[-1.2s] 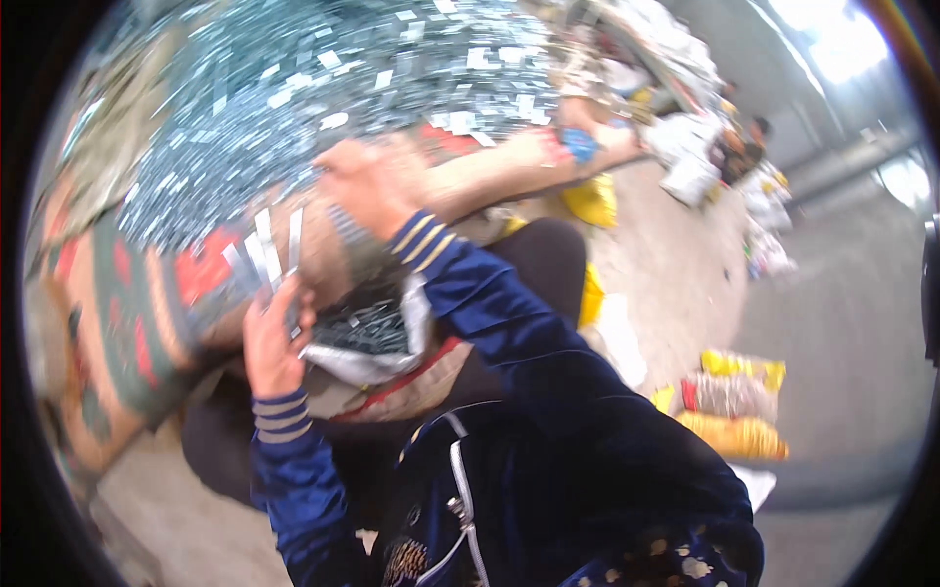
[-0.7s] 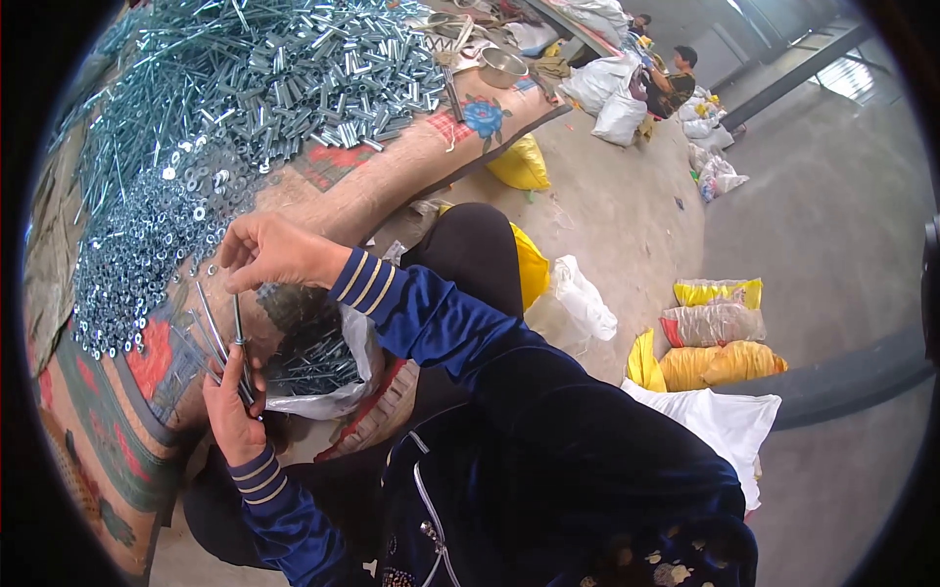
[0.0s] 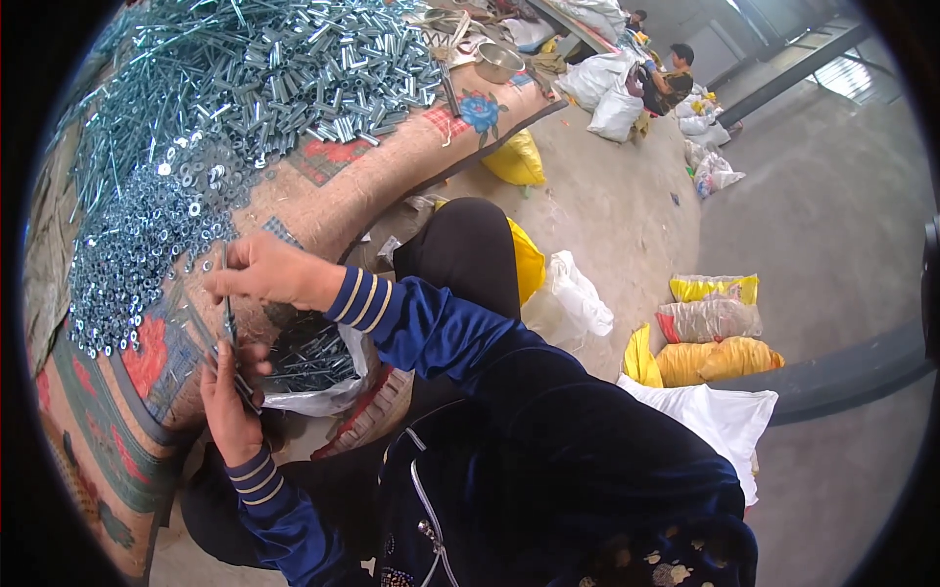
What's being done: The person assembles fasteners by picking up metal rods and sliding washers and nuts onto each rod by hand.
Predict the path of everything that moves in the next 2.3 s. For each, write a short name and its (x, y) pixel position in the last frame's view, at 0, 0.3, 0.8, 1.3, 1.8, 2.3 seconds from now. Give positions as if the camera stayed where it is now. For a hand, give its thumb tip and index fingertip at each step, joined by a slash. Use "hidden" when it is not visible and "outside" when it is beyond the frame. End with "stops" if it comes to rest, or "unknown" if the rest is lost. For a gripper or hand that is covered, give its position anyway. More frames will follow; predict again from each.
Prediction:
bunch of metal rods: (217, 360) (223, 351) (203, 360) (209, 355) (210, 346) (216, 336)
metal rod with washer and nut: (229, 316) (236, 310) (229, 297) (228, 299) (234, 294) hidden
left hand: (215, 342)/(229, 338) (234, 350)/(249, 349) (227, 348)/(228, 341) (227, 353)/(228, 345) (238, 343)/(242, 339) (222, 335)/(239, 322)
right hand: (207, 283)/(213, 296) (219, 279)/(218, 294) (218, 278)/(241, 276) (219, 274)/(240, 278) (224, 278)/(239, 278) (290, 155)/(305, 148)

